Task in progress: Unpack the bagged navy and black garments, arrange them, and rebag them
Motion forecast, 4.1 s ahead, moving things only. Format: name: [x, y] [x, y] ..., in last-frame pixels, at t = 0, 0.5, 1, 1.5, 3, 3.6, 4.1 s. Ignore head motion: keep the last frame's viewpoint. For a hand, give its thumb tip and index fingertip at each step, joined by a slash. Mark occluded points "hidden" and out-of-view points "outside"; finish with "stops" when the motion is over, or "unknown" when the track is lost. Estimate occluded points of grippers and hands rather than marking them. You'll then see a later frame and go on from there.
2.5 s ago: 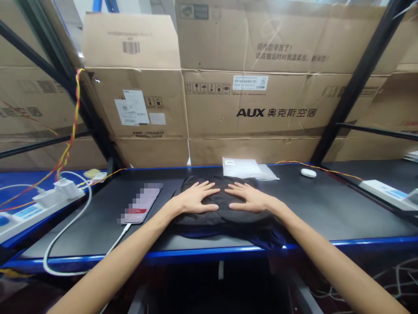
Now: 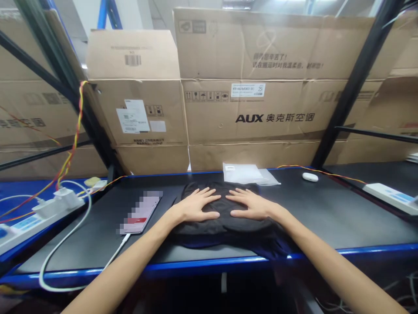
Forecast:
black garment: [225, 214] [225, 214] [225, 214] [225, 214] [226, 215] [227, 209] [223, 204]

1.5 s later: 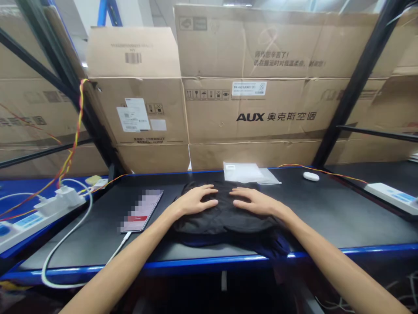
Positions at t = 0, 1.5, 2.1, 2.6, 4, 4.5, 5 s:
black garment: [225, 210] [226, 214] [227, 208] [223, 203] [235, 204] [233, 203] [258, 211]
left hand: [217, 202]/[219, 192] [202, 204]/[204, 201] [194, 198]/[194, 201] [190, 193]/[186, 188] [226, 203]/[222, 202] [210, 202]/[203, 205] [258, 213]/[261, 211]
right hand: [234, 204]/[228, 194] [263, 205]/[255, 204] [262, 205]/[273, 212] [256, 199]/[260, 198] [254, 209]/[246, 199] [257, 210]/[249, 199] [274, 210]/[266, 202]

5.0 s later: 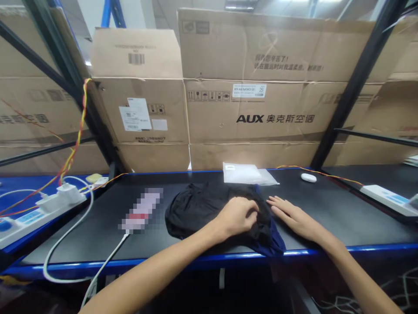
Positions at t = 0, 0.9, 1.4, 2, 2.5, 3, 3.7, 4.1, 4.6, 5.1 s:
black garment: [256, 209] [240, 206] [240, 206] [240, 206] [242, 209] [242, 205] [225, 205] [224, 201] [220, 195] [219, 190]
translucent plastic bag with label: [242, 172] [242, 172] [242, 171] [224, 182] [226, 184] [218, 182] stops
left hand: [256, 212]/[260, 210] [216, 208]/[216, 195] [227, 191]/[232, 184] [207, 198]/[217, 194] [208, 193]/[210, 194] [207, 194]/[214, 192] [209, 198]/[219, 192] [210, 196]/[214, 192] [210, 196]/[211, 196] [211, 197]/[212, 197]
right hand: [272, 209]/[265, 202] [244, 217]/[234, 199] [245, 217]/[235, 199] [248, 218]/[235, 200] [250, 212]/[235, 199] [249, 207]/[238, 198] [237, 212]/[222, 202] [233, 203]/[224, 197] [223, 201]/[218, 188] [220, 195]/[220, 194]

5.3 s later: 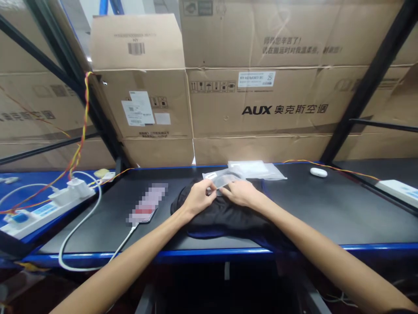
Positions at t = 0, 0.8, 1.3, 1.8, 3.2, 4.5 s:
black garment: [224, 184] [225, 181] [226, 182] [226, 181] [228, 179] [232, 180]
left hand: [215, 192]/[217, 192] [213, 191]/[215, 192] [213, 192]/[215, 193] [212, 191]/[213, 192] [231, 188]/[232, 189] [226, 190]/[224, 192]
right hand: [222, 189]/[226, 185] [227, 188]/[222, 181] [222, 196]/[218, 191] [232, 201]/[228, 189] [250, 192]/[248, 194] [251, 193]/[254, 198]

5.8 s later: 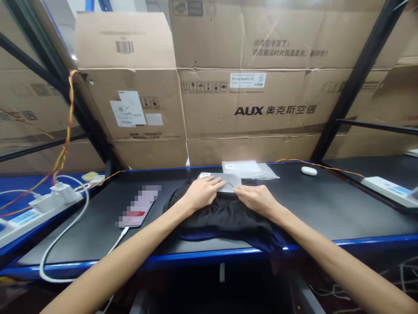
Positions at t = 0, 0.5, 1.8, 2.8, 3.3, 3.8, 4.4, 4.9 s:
black garment: [223, 181] [199, 170] [193, 171] stops
black garment: [219, 212] [219, 212] [219, 212] [221, 207] [221, 212] [220, 212] [222, 203] [208, 203]
translucent plastic bag with label: [221, 181] [198, 170] [192, 171] stops
left hand: [215, 191]/[225, 183] [200, 181]/[201, 173] [210, 186]/[212, 182] [205, 183]/[210, 184] [201, 199]/[208, 197] [181, 230]/[185, 222] [191, 193]/[190, 194] [185, 197]/[164, 207]
right hand: [239, 192]/[234, 193] [233, 209]/[227, 196] [238, 189]/[233, 186] [252, 188]/[245, 189] [253, 200]/[245, 197] [260, 227]/[256, 224] [255, 201]/[257, 199] [220, 209]/[213, 200]

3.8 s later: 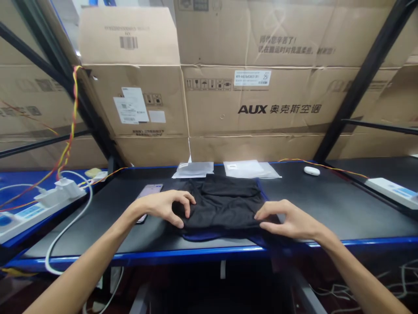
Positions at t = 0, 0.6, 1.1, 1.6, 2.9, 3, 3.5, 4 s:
black garment: [223, 209] [224, 201] [211, 200] [210, 199] [230, 196] [231, 197] [254, 200] [245, 200]
left hand: [184, 227]/[187, 219] [193, 191]/[192, 192] [187, 195]/[166, 204] [183, 187]/[178, 190] [208, 197]/[200, 201] [208, 194]/[203, 196] [261, 206]/[260, 197] [236, 204]/[236, 191]
right hand: [262, 225]/[259, 223] [257, 199]/[259, 197] [222, 207]/[215, 198] [218, 216]/[212, 203] [250, 204]/[243, 197] [252, 203]/[245, 196] [267, 202]/[261, 193] [261, 196]/[253, 184]

